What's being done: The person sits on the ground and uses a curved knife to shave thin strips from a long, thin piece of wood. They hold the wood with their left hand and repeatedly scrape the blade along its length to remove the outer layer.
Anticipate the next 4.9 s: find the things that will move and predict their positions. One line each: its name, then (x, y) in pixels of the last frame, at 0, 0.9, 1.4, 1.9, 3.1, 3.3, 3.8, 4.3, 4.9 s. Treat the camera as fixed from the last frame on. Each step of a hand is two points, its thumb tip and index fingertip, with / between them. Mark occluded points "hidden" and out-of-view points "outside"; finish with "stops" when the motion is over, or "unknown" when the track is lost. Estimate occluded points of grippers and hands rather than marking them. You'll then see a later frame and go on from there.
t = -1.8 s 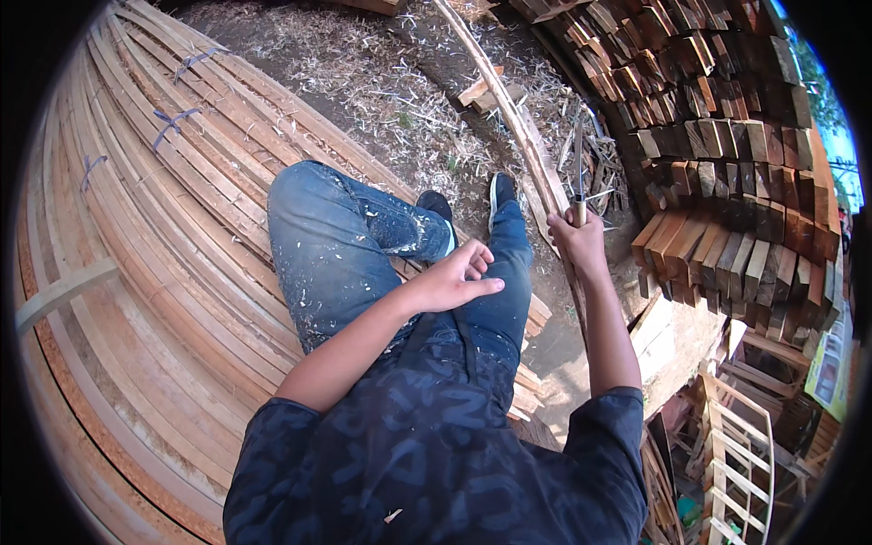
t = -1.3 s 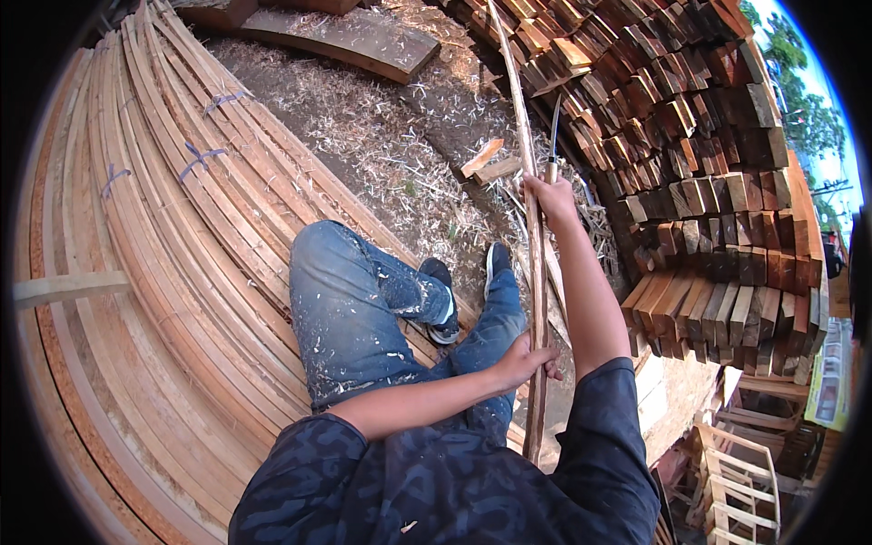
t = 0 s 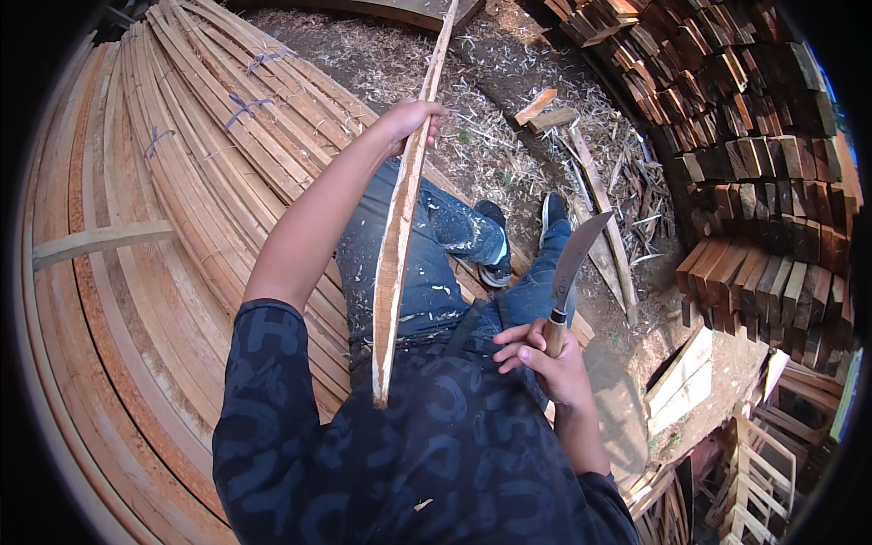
long thin tapered wooden strip: (413, 161) (355, 229) (371, 279) (409, 282) (415, 295) (422, 292) (439, 287) (457, 275) (453, 264)
curved knife with wooden handle: (561, 293) (504, 253) (513, 228) (489, 253) (499, 266) (470, 279) (538, 253) (576, 248) (526, 238)
left hand: (448, 109)/(441, 113) (330, 283)/(325, 259) (309, 317)/(315, 295) (373, 314)/(360, 292) (359, 338)/(335, 331) (360, 342)/(336, 337) (373, 340)/(345, 337) (399, 324)/(371, 319) (402, 313)/(377, 297)
right hand: (516, 349)/(540, 348) (484, 293)/(481, 292) (492, 261)/(488, 263) (487, 278)/(492, 286) (508, 296)/(526, 301) (489, 304)/(511, 307) (541, 278)/(555, 291) (576, 269)/(583, 283) (530, 272)/(538, 275)

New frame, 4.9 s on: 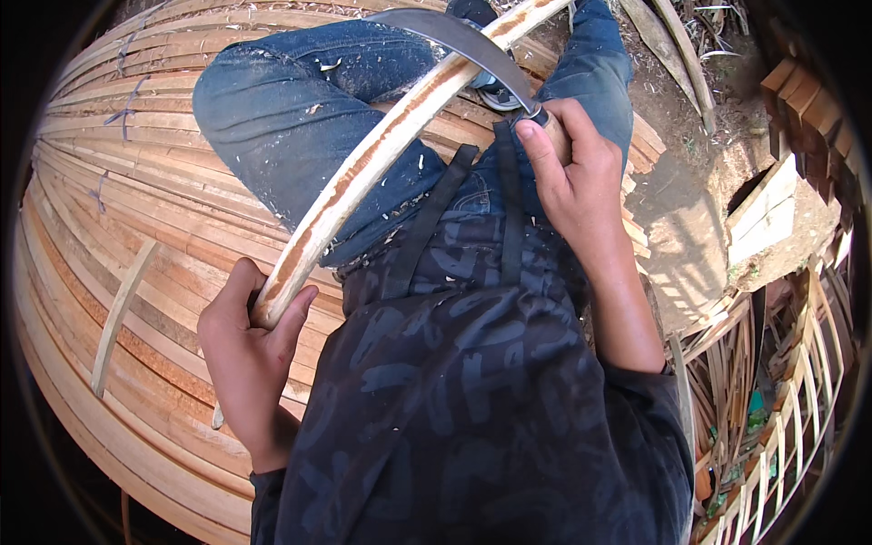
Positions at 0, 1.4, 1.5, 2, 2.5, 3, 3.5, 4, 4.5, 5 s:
long thin tapered wooden strip: (368, 161) (410, 187) (407, 181) (415, 180) (420, 169) (419, 172) (426, 174) (424, 177) (422, 179) (398, 165)
curved knife with wooden handle: (493, 61) (566, 92) (493, 105) (486, 91) (590, 67) (594, 57) (544, 57) (537, 56) (600, 47) (635, 65)
left hand: (309, 289)/(260, 302) (358, 271)/(336, 277) (354, 264)/(339, 266) (362, 276)/(347, 279) (360, 267)/(345, 265) (357, 280)/(350, 283) (361, 288)/(346, 289) (352, 305)/(336, 303) (348, 311)/(332, 311) (325, 305)/(300, 319)
right hand: (515, 127)/(540, 122) (567, 118)/(600, 147) (515, 135)/(565, 154) (514, 121)/(561, 134) (594, 94)/(618, 126) (598, 81)/(624, 114) (567, 90)/(603, 109) (573, 76)/(611, 106) (592, 52)/(621, 70) (635, 81)/(641, 125)

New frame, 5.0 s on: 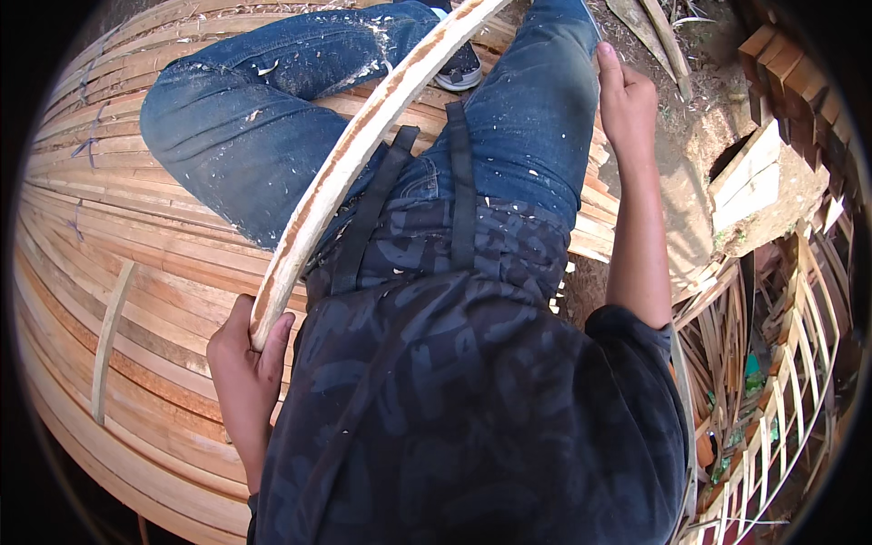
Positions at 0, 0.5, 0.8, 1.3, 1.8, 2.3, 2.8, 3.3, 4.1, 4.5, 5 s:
long thin tapered wooden strip: (343, 161) (338, 166) (341, 173) (326, 162) (308, 133) (313, 139) (329, 122) (327, 124) (322, 129) (316, 135) (311, 133)
curved knife with wooden handle: (595, 30) (414, 81) (587, 44) (531, 35) (471, 47) (435, 61) (417, 81) (447, 55) (404, 89) (440, 56) (416, 73)
left hand: (284, 311)/(264, 327) (297, 279)/(272, 291) (305, 274)/(280, 283) (287, 263)/(266, 264) (267, 225)/(244, 213) (272, 227)/(251, 216) (252, 274)/(233, 284) (255, 269)/(229, 269) (255, 264)/(229, 264) (256, 262)/(233, 266) (250, 268)/(237, 291)
right hand: (596, 47)/(607, 94) (436, 109)/(497, 115) (595, 71)/(621, 117) (523, 78)/(512, 81) (497, 84)/(489, 78) (467, 95)/(463, 83) (464, 100)/(460, 79) (476, 102)/(470, 89) (449, 119)/(443, 92) (468, 96)/(467, 76) (454, 106)/(451, 84)

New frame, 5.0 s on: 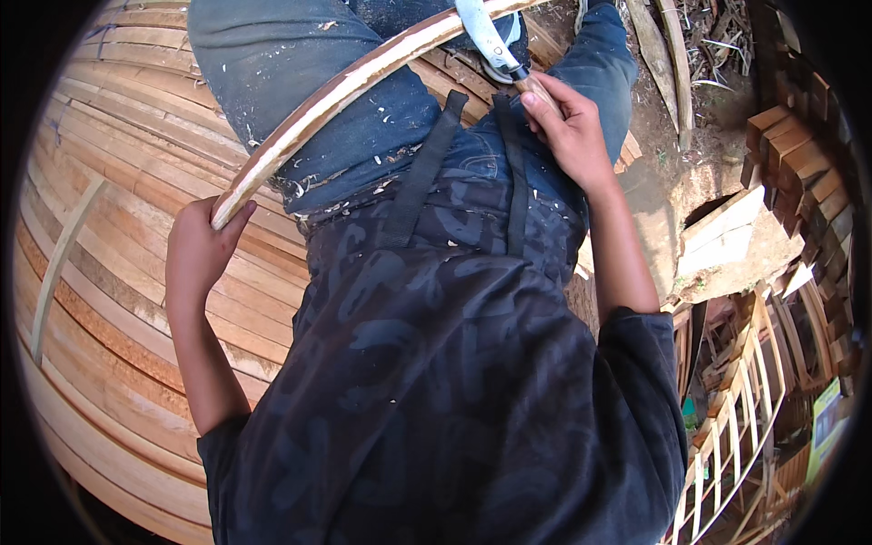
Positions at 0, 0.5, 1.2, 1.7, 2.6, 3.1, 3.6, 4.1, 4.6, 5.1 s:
long thin tapered wooden strip: (361, 74) (346, 62) (345, 63) (360, 60) (367, 57) (359, 60) (357, 62) (362, 63) (358, 60) (344, 58)
curved knife with wooden handle: (496, 52) (519, 43) (522, 43) (548, 30) (572, 28) (566, 25) (572, 14) (538, 42) (449, 99) (495, 58)
left hand: (247, 201)/(222, 225) (217, 209)/(191, 244) (218, 214)/(194, 241) (225, 218)/(203, 235) (229, 211)/(205, 233) (226, 205)/(197, 238) (222, 209)/(198, 231) (214, 215)/(190, 205) (210, 212)/(182, 209) (209, 207)/(178, 197)
right hand: (525, 93)/(520, 73) (533, 91)/(521, 69) (543, 86)/(529, 65) (554, 67)/(537, 51) (574, 65)/(557, 47) (542, 81)/(529, 61) (581, 52)/(563, 37) (559, 91)/(553, 69) (515, 114)/(508, 84) (512, 114)/(505, 83)

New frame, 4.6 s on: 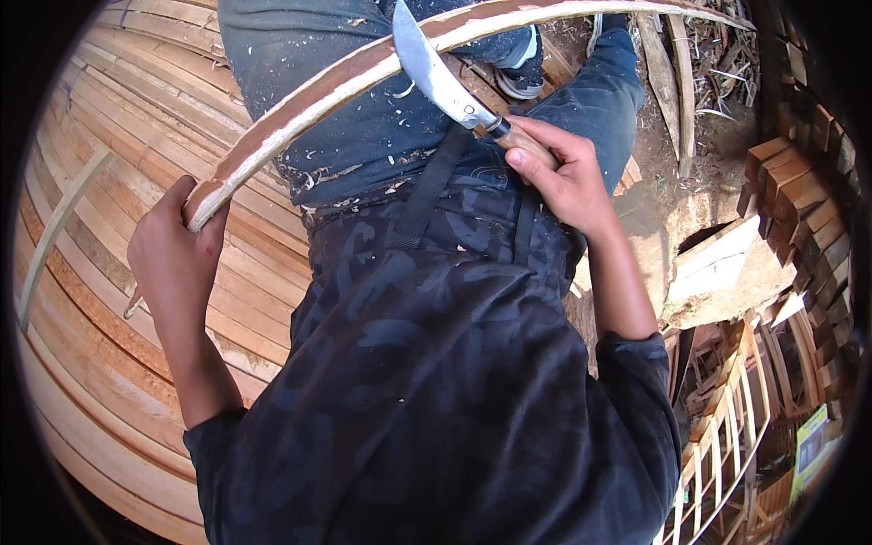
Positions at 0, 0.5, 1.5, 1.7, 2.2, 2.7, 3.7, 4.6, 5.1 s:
long thin tapered wooden strip: (381, 60) (368, 56) (358, 59) (358, 62) (353, 65) (356, 69) (345, 57) (374, 50) (356, 28)
curved knife with wooden handle: (466, 106) (514, 71) (517, 63) (563, 49) (564, 48) (500, 67) (482, 65) (456, 82) (452, 53)
left hand: (218, 194)/(189, 189) (218, 189)/(187, 176) (215, 189)/(191, 178) (216, 190)/(192, 183) (216, 186)/(192, 179) (231, 177)/(199, 189) (218, 174)/(192, 179) (184, 213)/(167, 236) (146, 219)/(131, 249)
right hand: (529, 127)/(524, 97) (525, 126)/(521, 96) (527, 118)/(526, 85) (555, 100)/(542, 80) (558, 94)/(546, 73) (533, 113)/(502, 109) (515, 104)/(479, 105) (489, 124)/(472, 118) (487, 100)/(462, 91)

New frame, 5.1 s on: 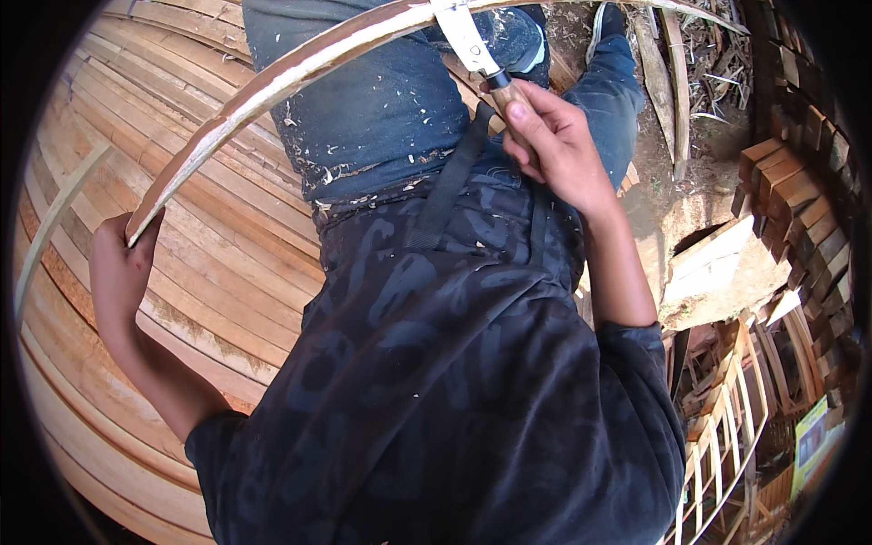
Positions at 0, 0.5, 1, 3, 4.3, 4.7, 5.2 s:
long thin tapered wooden strip: (375, 27) (347, 23) (359, 20) (339, 17) (310, 32) (315, 31) (376, 4)
curved knife with wooden handle: (477, 54) (485, 39) (589, 27) (439, 45) (382, 83) (391, 93) (519, 11)
left hand: (151, 209)/(134, 241) (128, 212)/(112, 231) (139, 213)/(120, 228) (129, 209)/(115, 221) (131, 209)/(113, 227) (131, 206)/(115, 215) (126, 204)/(111, 200)
right hand: (511, 100)/(483, 91) (506, 95)/(481, 76) (555, 85)/(536, 71) (496, 78)/(473, 59) (450, 126)/(427, 98) (461, 117)/(443, 87) (535, 72)/(511, 54)

